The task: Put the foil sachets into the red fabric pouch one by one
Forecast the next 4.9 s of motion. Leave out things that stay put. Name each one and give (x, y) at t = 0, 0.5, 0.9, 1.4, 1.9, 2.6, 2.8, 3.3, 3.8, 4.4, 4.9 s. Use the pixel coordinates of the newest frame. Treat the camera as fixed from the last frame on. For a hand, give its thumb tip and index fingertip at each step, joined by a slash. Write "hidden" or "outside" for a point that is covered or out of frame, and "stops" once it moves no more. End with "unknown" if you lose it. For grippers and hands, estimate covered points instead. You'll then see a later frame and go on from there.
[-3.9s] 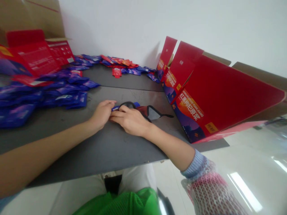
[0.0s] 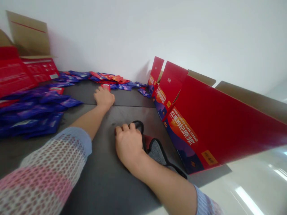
dark red and gray fabric pouch: (152, 148) (150, 146) (143, 139) (128, 136) (132, 134) (131, 138) (129, 134) (151, 129) (124, 132) (146, 134) (132, 139)
red foil sachet: (106, 87) (111, 92) (114, 96) (93, 141) (91, 143) (100, 139) (91, 144) (107, 136) (92, 144) (108, 136) (95, 137)
left hand: (112, 94)/(102, 89) (109, 89)/(103, 89) (107, 97)/(109, 97) (104, 130)/(109, 128) (102, 134)/(106, 131) (105, 134)/(109, 133) (103, 135)/(108, 132) (102, 132)/(109, 131) (106, 131)/(112, 128) (104, 131)/(109, 129) (102, 131)/(109, 129)
right hand: (119, 135)/(118, 133) (120, 134)/(118, 129) (120, 123)/(120, 118) (102, 137)/(99, 122) (106, 133)/(108, 125) (120, 122)/(118, 115) (108, 138)/(98, 133) (132, 125)/(127, 127) (101, 142)/(90, 144) (127, 125)/(121, 123) (99, 146)/(100, 141)

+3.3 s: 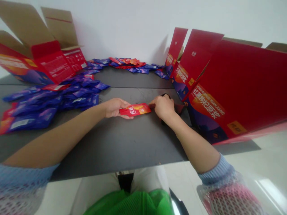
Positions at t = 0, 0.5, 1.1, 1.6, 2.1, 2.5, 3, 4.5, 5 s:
dark red and gray fabric pouch: (171, 107) (148, 107) (167, 110) (155, 114) (168, 110) (152, 110) (167, 109) (152, 106) (150, 111)
red foil sachet: (135, 110) (125, 114) (135, 110) (126, 111) (135, 110) (125, 114) (135, 111) (125, 111) (127, 111)
left hand: (130, 109)/(134, 108) (132, 108)/(137, 106) (131, 108)/(134, 107) (129, 108)/(134, 107) (129, 107)/(133, 108) (130, 109)/(135, 109) (131, 108)/(135, 106) (127, 98)/(133, 102) (132, 109)/(134, 108)
right hand: (153, 104)/(148, 105) (132, 114)/(123, 116) (151, 102)/(145, 101) (130, 117)/(130, 115) (151, 99)/(152, 98) (130, 112)/(129, 108) (152, 97)/(153, 99) (131, 110)/(127, 109) (127, 122)/(125, 124)

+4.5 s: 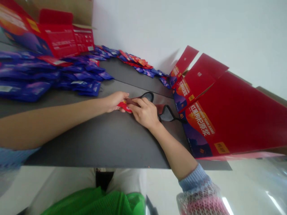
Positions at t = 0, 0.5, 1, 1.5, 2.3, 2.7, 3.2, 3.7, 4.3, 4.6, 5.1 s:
dark red and gray fabric pouch: (153, 109) (151, 114) (168, 111) (168, 111) (153, 110) (163, 112) (153, 111) (165, 115) (157, 110) (163, 110) (165, 111)
red foil sachet: (125, 107) (127, 108) (135, 109) (144, 107) (131, 117) (140, 109) (144, 104) (139, 110) (136, 115) (139, 111) (141, 109)
left hand: (131, 95)/(135, 101) (133, 107)/(135, 106) (132, 107)/(134, 107) (138, 111)/(141, 112) (138, 127)/(135, 126) (139, 127)/(136, 125) (139, 126)/(136, 127) (141, 127)/(134, 129) stops
right hand: (132, 108)/(128, 106) (127, 119)/(122, 120) (152, 98)/(149, 97) (156, 95)/(154, 93) (131, 113)/(131, 110) (150, 102)/(151, 98) (128, 113)/(127, 111) (147, 106)/(145, 104) (134, 114)/(132, 111) (142, 103)/(141, 101) (153, 97)/(151, 96)

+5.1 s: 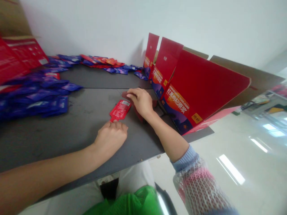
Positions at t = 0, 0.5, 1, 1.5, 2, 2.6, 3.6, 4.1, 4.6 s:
dark red and gray fabric pouch: (144, 103) (137, 104) (146, 103) (150, 108) (152, 108) (144, 103) (152, 103) (142, 103) (149, 104)
red foil sachet: (120, 110) (119, 114) (125, 105) (124, 105) (123, 104) (118, 106) (123, 104) (120, 108) (122, 107)
left hand: (124, 127)/(119, 131) (123, 126)/(119, 131) (118, 116)/(120, 116) (118, 119)/(122, 114) (118, 118)/(120, 115) (117, 118)/(120, 115) (116, 117)/(118, 113) (118, 118)/(119, 114) (117, 113)/(117, 108)
right hand: (128, 94)/(126, 93) (112, 107)/(114, 107) (136, 90)/(134, 90) (128, 105)/(128, 105) (127, 108)/(127, 107) (121, 109)/(118, 109) (141, 94)/(139, 93) (122, 104)/(120, 99) (129, 102)/(130, 97)

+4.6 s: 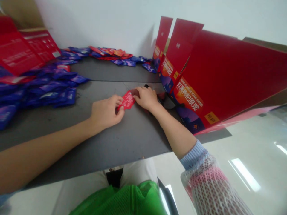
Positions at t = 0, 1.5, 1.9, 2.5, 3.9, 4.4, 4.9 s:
dark red and gray fabric pouch: (155, 99) (151, 101) (151, 101) (155, 110) (150, 106) (153, 103) (140, 106)
red foil sachet: (127, 100) outside (27, 74) stops
blue foil sachet: (118, 62) (118, 62) (118, 62) (118, 58) (109, 75) (119, 95) (117, 108)
blue foil sachet: (129, 63) (129, 63) (129, 63) (129, 63) (125, 78) stops
left hand: (120, 107)/(121, 101) (19, 44)/(54, 73) unknown
right hand: (134, 96)/(135, 90) (135, 96)/(135, 91) (135, 96)/(136, 92) (128, 106)/(130, 101) (130, 100)/(135, 97) (129, 91)/(131, 90) (123, 89)/(128, 90)

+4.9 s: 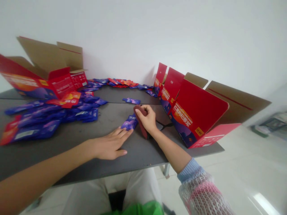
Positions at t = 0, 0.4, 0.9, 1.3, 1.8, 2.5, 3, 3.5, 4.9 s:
dark red and gray fabric pouch: (147, 122) (144, 124) (148, 123) (145, 121) (148, 123) (148, 119) (140, 119) (155, 115) (141, 125)
left hand: (127, 151)/(133, 131) (135, 163)/(140, 141) (137, 149)/(135, 133) (137, 149)/(133, 135) (132, 137)/(130, 134) (132, 138)/(130, 134) (133, 137)/(130, 134) (132, 137)/(129, 136) (132, 138)/(128, 137)
right hand: (136, 111)/(138, 110) (124, 125)/(124, 122) (132, 116)/(131, 114) (133, 115)/(131, 111) (126, 122)/(125, 119) (130, 119)/(128, 115) (127, 129)/(122, 130) (140, 114)/(135, 113) (129, 123)/(126, 117)

